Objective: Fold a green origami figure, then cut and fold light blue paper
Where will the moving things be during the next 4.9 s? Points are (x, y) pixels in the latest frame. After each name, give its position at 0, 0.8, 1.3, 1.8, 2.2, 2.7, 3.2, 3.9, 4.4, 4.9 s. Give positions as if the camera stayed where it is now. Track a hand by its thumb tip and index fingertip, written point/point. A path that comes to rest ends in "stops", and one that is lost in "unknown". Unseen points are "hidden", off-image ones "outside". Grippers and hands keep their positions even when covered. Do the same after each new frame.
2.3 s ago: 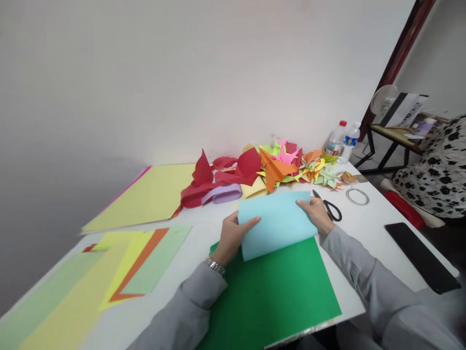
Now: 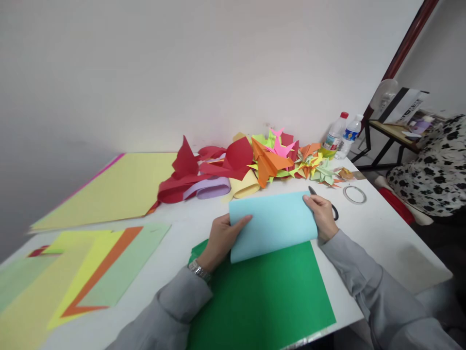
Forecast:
left hand: (252, 216)/(248, 221) (247, 215)/(239, 230) (245, 213)/(233, 232) unknown

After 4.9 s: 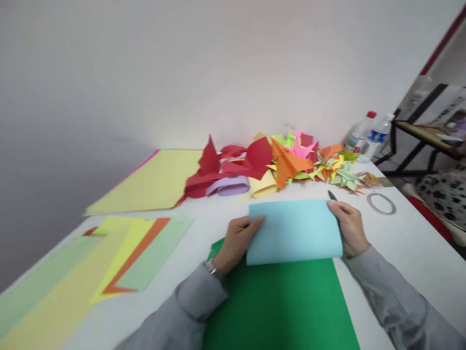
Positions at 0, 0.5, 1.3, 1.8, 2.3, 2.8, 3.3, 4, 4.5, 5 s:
left hand: (267, 218)/(260, 232) (263, 218)/(253, 235) (267, 218)/(263, 226) (267, 220)/(263, 226) (256, 214)/(253, 226) (256, 216)/(255, 223) (252, 213)/(254, 220) stops

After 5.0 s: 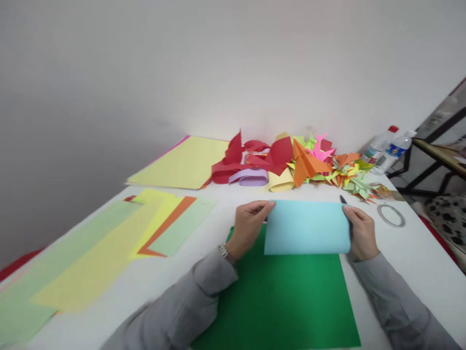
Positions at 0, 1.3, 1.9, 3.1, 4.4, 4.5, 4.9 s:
light blue paper sheet: (307, 227) (309, 229) (295, 230) (297, 231) (298, 233) stops
left hand: (275, 204)/(274, 208) (277, 205)/(276, 211) (267, 202)/(267, 207) (284, 214)/(280, 217) (298, 248)/(300, 223) stops
right hand: (342, 208)/(343, 208) (340, 208)/(340, 208) (326, 210)/(322, 214) (324, 211)/(321, 214) (324, 210)/(322, 216) (324, 210)/(322, 216) (323, 212)/(326, 211)

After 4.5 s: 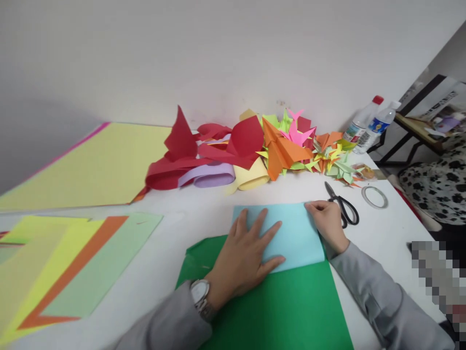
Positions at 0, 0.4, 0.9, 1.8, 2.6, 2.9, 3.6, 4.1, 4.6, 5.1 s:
left hand: (281, 257)/(281, 224) (280, 256)/(281, 224) (276, 256)/(279, 224) (272, 259)/(278, 225) (270, 260)/(277, 225) (274, 258)/(279, 224) (284, 276)/(278, 223) (285, 274)/(277, 221) (285, 273)/(278, 221) (288, 270)/(280, 222)
right hand: (308, 204)/(306, 210) (307, 207)/(310, 204) (305, 220)/(304, 216) (302, 227)/(300, 215) (303, 224)/(299, 214) (300, 228)/(299, 215) (300, 236)/(303, 216) unknown

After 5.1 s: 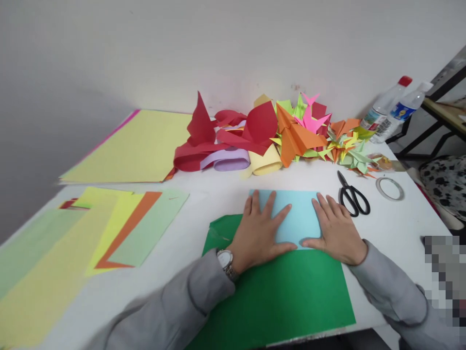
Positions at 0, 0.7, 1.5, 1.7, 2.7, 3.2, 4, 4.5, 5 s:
left hand: (296, 249)/(290, 207) (296, 247)/(291, 206) (292, 249)/(286, 206) (287, 249)/(283, 209) (286, 303)/(293, 238) (285, 302)/(299, 249) (233, 299)/(254, 255) (227, 292)/(251, 259) (277, 323)/(296, 268)
right hand: (301, 243)/(313, 201) (281, 237)/(294, 198) (285, 239)/(287, 207) (284, 243)/(286, 207) (284, 244)/(286, 208) (302, 242)/(298, 214) (317, 243)/(306, 222) (318, 244)/(307, 223) (294, 297)/(287, 247)

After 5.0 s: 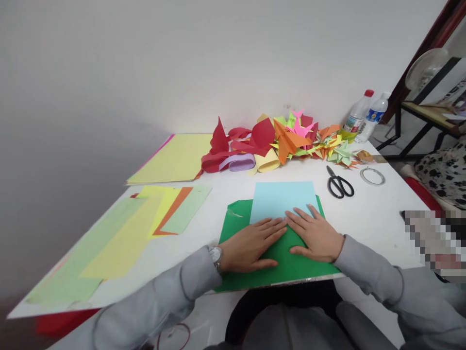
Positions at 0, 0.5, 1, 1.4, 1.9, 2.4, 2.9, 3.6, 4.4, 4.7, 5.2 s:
light blue paper sheet: (285, 202) (284, 201) (285, 202) (283, 202) (283, 186) (288, 180) (289, 175) (297, 185) (306, 210) (304, 216) (301, 211)
left hand: (276, 267)/(290, 231) (267, 257)/(281, 226) (243, 244)/(261, 228) (264, 237)/(271, 230) (283, 203)/(279, 208) (282, 190)/(284, 194) (268, 179)/(268, 180) (280, 177)/(283, 185) (291, 190)/(287, 200) (293, 192)/(292, 201) (289, 187)/(285, 197)
right hand: (289, 251)/(283, 219) (307, 237)/(298, 223) (326, 222)/(316, 222) (310, 217)/(315, 220) (291, 205)/(290, 205) (300, 191)/(294, 191) (310, 182)/(305, 183) (321, 171)/(317, 177) (317, 172)/(318, 178) (319, 170)/(320, 179) (319, 170)/(324, 186)

